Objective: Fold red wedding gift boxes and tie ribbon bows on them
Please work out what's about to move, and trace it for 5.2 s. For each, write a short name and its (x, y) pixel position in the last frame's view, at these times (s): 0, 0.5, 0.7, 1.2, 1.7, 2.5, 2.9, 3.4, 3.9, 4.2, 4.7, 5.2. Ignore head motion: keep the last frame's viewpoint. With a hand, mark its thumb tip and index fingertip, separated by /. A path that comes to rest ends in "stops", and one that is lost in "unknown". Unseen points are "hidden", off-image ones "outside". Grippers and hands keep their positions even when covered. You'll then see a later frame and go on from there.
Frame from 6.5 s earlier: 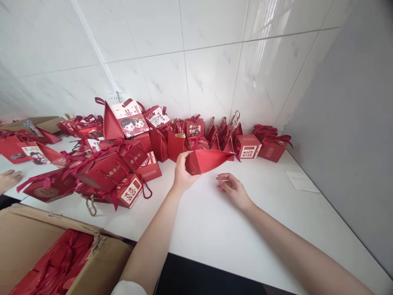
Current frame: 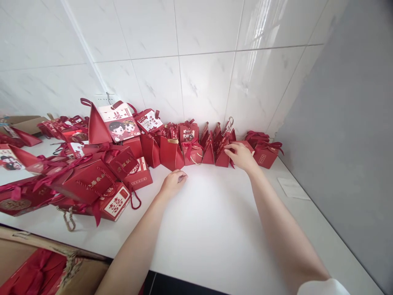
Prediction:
red gift box with ribbon bow: (266, 154) (266, 154) (266, 154) (262, 151) (261, 176) (215, 204) stops
left hand: (186, 177)/(187, 178) (186, 177)/(187, 179) (185, 175)/(187, 177) (186, 175)/(187, 177) (190, 175)/(191, 173) (209, 190)/(214, 181) (205, 192)/(204, 190) (206, 185)/(202, 195) (209, 187)/(203, 193) (215, 197)/(198, 192) (213, 193)/(202, 192) (215, 195)/(212, 194)
right hand: (227, 149)/(224, 148) (240, 146)/(252, 141) (234, 150)/(250, 144) (256, 144)/(279, 140) (255, 172)/(277, 154) (241, 221)/(241, 225) (238, 192)/(235, 192) (204, 234)/(197, 222) (209, 237)/(211, 238) (211, 236)/(209, 240) (231, 207)/(225, 207) (232, 190)/(234, 200)

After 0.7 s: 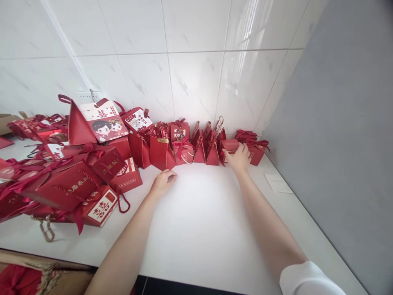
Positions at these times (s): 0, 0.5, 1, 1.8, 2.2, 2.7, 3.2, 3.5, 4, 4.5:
red gift box with ribbon bow: (257, 152) (250, 150) (250, 174) (206, 204) stops
left hand: (176, 176)/(178, 178) (177, 175)/(178, 178) (181, 176)/(182, 174) (200, 190)/(205, 181) (195, 192)/(195, 190) (196, 185)/(192, 196) (200, 187)/(194, 194) (206, 197)/(189, 193) (204, 193)/(193, 193) (206, 195)/(203, 194)
right hand: (224, 149)/(240, 143) (245, 143)/(266, 139) (244, 170)/(264, 153) (230, 219)/(231, 223) (227, 191)/(224, 191) (195, 235)/(188, 223) (199, 238)/(202, 239) (201, 237)/(199, 241) (220, 206)/(214, 207) (222, 189)/(225, 199)

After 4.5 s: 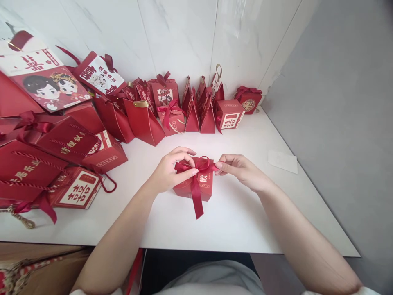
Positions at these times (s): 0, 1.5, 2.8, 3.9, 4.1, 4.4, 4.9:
red gift box with ribbon bow: (195, 179) (192, 181) (189, 175) (189, 184) (188, 185) (190, 183) (191, 182)
left hand: (197, 170)/(193, 169) (186, 168)/(178, 173) (193, 165)/(188, 170) (193, 173)/(188, 171) stops
right hand: (216, 163)/(219, 172) (213, 156)/(205, 163) (184, 208)/(174, 196) (217, 161)/(211, 155) (211, 173)/(209, 172) (202, 196)/(194, 204) (219, 163)/(214, 164)

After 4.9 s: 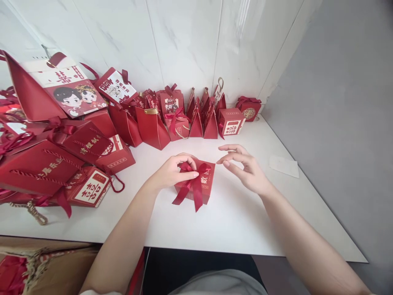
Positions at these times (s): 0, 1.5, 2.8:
red gift box with ribbon bow: (196, 181) (193, 179) (202, 166)
left hand: (199, 174)/(194, 172) (184, 165)/(183, 161) (192, 160)/(200, 150)
right hand: (222, 163)/(218, 165) (203, 185)/(197, 161) (205, 179)/(210, 147)

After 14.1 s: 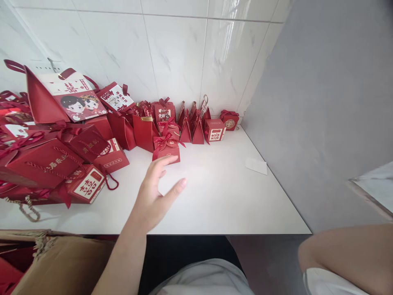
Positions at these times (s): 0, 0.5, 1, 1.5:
red gift box with ribbon bow: (167, 150) (167, 151) (176, 158) (184, 166)
left hand: (184, 179)/(177, 158) (159, 139)/(152, 134) (174, 157)/(171, 141) (172, 157)/(169, 164)

